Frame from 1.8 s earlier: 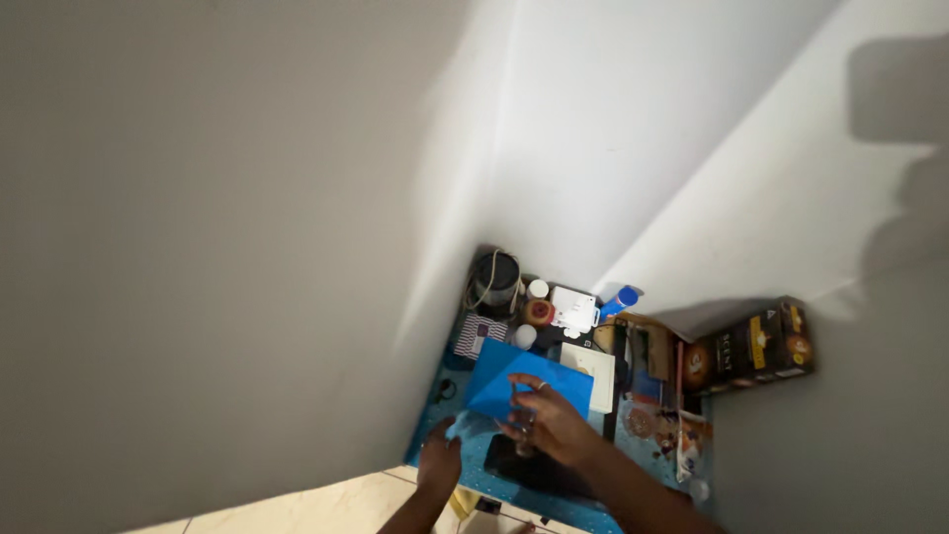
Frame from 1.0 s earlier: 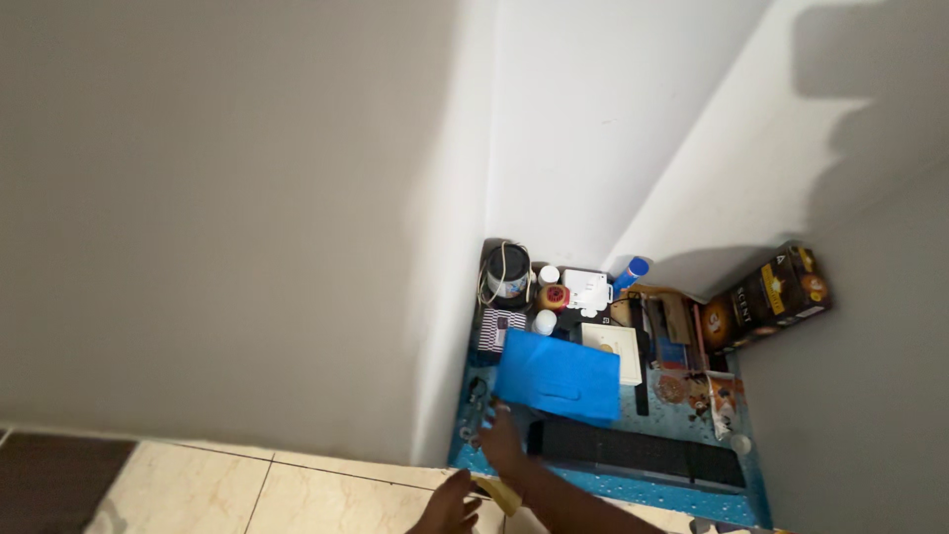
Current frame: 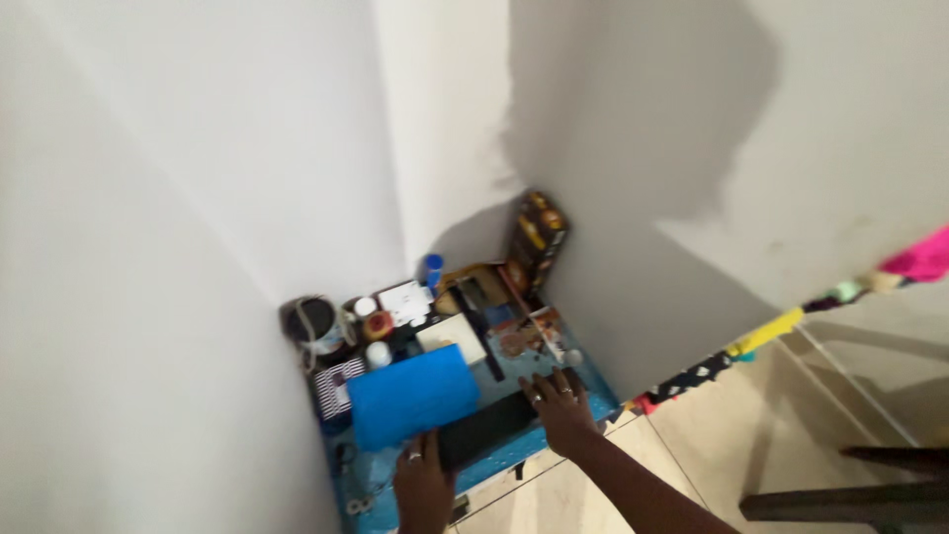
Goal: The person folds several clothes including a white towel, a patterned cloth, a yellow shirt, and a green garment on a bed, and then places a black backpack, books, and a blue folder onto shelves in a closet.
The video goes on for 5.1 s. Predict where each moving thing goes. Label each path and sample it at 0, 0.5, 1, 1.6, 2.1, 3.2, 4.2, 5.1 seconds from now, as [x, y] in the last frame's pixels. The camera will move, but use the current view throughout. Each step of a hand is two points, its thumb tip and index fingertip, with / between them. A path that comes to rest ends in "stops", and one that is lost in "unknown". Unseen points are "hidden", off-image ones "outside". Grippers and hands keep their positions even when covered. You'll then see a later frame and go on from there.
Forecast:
left hand: [456, 475]/[431, 427] [632, 378]/[629, 349] [917, 199]/outside outside outside outside outside outside
right hand: [549, 420]/[521, 375] [692, 417]/[684, 381] [889, 286]/[898, 254] outside outside outside outside outside

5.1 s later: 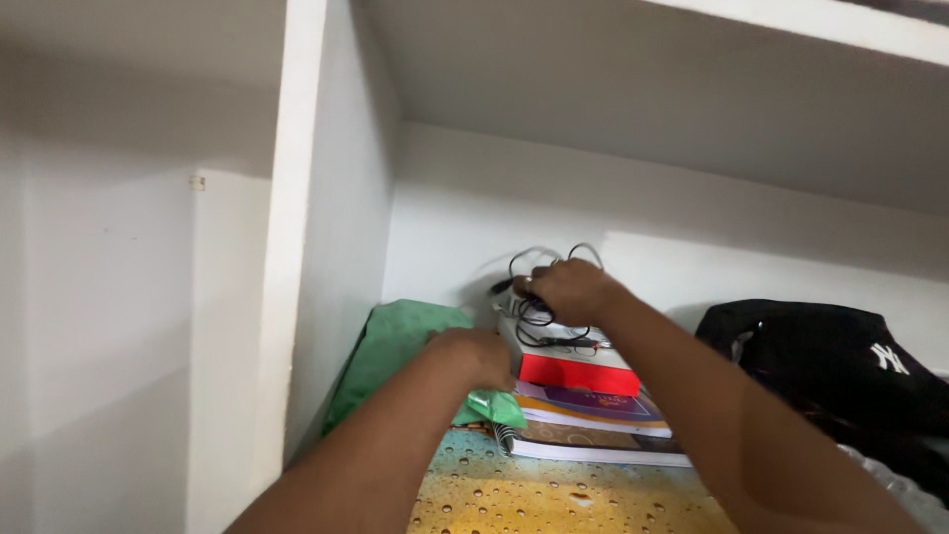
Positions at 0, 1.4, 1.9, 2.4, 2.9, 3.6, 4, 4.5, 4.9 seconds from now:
black wired mouse: [540, 294] [538, 343] stops
silver scalloped dish: [890, 482] [890, 482] [724, 422] [497, 298] [442, 290] [456, 301] [439, 300] [459, 278] [467, 272]
green plastic package: [403, 356] [403, 356] [403, 356] [403, 356] [403, 356] [403, 356] [403, 356] [440, 388] [443, 398]
left hand: [508, 391]/[495, 371] [547, 374]/[575, 344] [497, 244]/[505, 232] [457, 218]/[461, 206] [462, 342]/[443, 314] [480, 354]/[491, 341] [464, 319]/[469, 305] [442, 288]/[463, 277] [443, 273]/[471, 261]
right hand: [548, 302]/[522, 289] [627, 366]/[571, 264] [771, 500]/[782, 477] [520, 329]/[515, 329] [483, 304]/[474, 295] [527, 316]/[522, 305] [490, 340]/[502, 351] [463, 362]/[461, 351] [460, 375]/[463, 351]

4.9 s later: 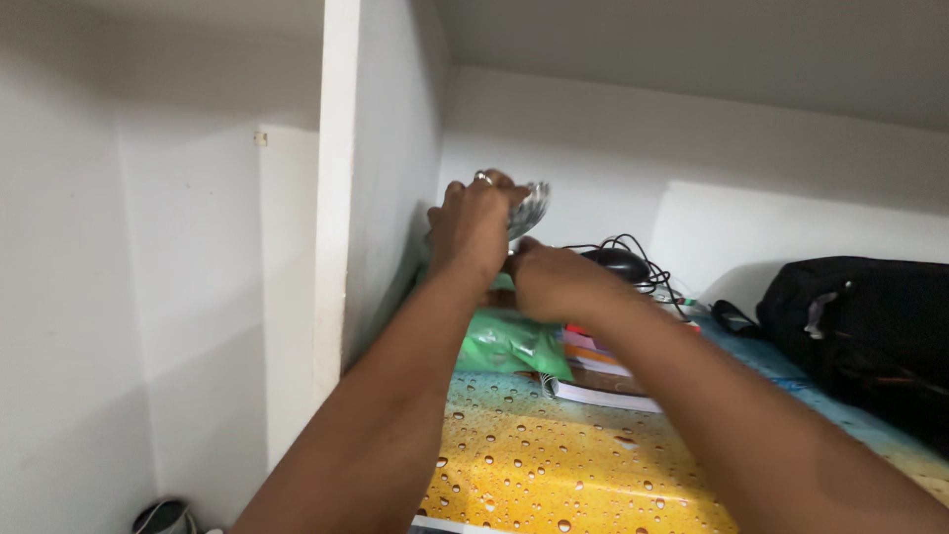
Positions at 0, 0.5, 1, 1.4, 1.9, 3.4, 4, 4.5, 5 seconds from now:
silver scalloped dish: [522, 212] [538, 199] [556, 200] [508, 348] [451, 379] outside stops
black NY backpack: [864, 337] [864, 337] [864, 337] [864, 337] [864, 337] [864, 337] outside outside outside
green plastic package: [501, 329] [492, 288] [491, 207] stops
left hand: [501, 211]/[528, 199] [505, 205]/[547, 181] [504, 203]/[563, 183] [464, 350]/[494, 336] [372, 419]/[428, 407] unknown
right hand: [515, 310]/[517, 289] [456, 350]/[438, 324] [578, 238]/[563, 173] [567, 371]/[555, 351] [540, 416]/[516, 395] outside outside outside outside

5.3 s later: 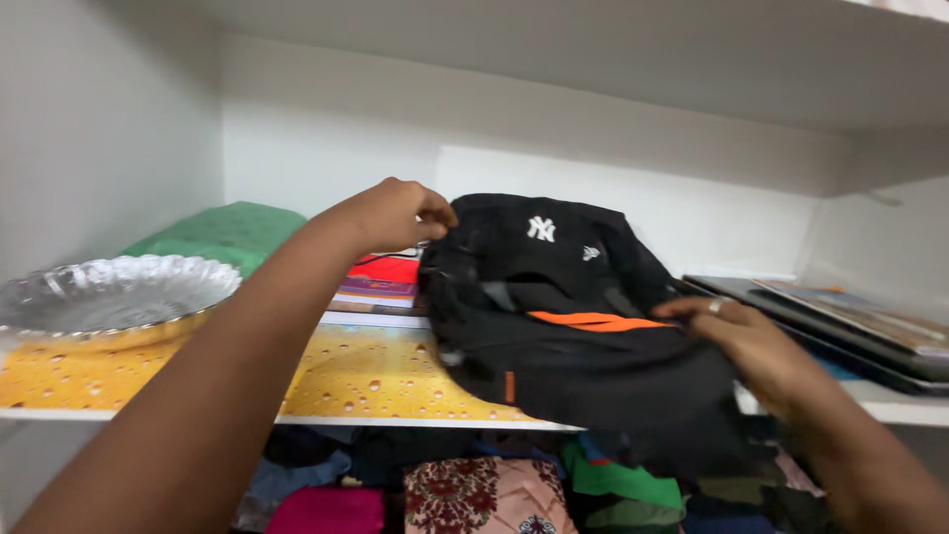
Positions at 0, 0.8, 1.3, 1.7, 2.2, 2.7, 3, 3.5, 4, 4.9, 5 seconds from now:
black NY backpack: [571, 319] [498, 224] [464, 189] [505, 276] [499, 280] [492, 278] [482, 253] [503, 253] [488, 224] [497, 264] [497, 264]
orange and blue notebook: [860, 313] [860, 313] [860, 313] [860, 313] [860, 313] [860, 313] [860, 313] [860, 313] [860, 313] [821, 258] [830, 252]
left hand: [440, 243]/[451, 227] [592, 245]/[607, 208] [540, 183]/[537, 159] [630, 389]/[637, 329] [641, 402]/[631, 348] [642, 335]/[660, 283] [599, 270]/[630, 226] [624, 287]/[651, 250] [577, 207]/[606, 160] [742, 403]/[726, 352] [745, 400]/[733, 348]
right hand: [694, 328]/[664, 315] [675, 311]/[682, 278] [577, 304]/[573, 275] [691, 314]/[675, 310] [596, 256]/[588, 278] [631, 312]/[618, 302] [609, 315]/[595, 302] [639, 349]/[636, 329] [570, 292]/[571, 284] [803, 283]/[823, 295] [807, 286]/[823, 290]

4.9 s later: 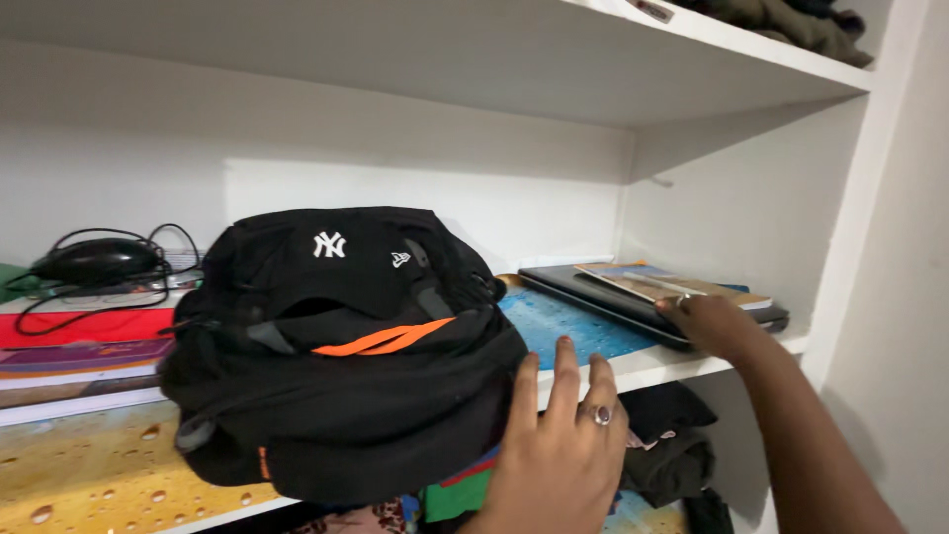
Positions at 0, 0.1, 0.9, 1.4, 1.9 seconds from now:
orange and blue notebook: [667, 285] [672, 280] [669, 313] [582, 268] outside
left hand: [616, 436]/[598, 389] [619, 430]/[605, 382] [636, 499]/[619, 469] [325, 397]/[301, 335] [292, 497]/[358, 438]
right hand: [659, 306]/[676, 313] [661, 309]/[674, 310] [741, 340]/[722, 329] [660, 302]/[643, 291] [460, 515]/[396, 465]

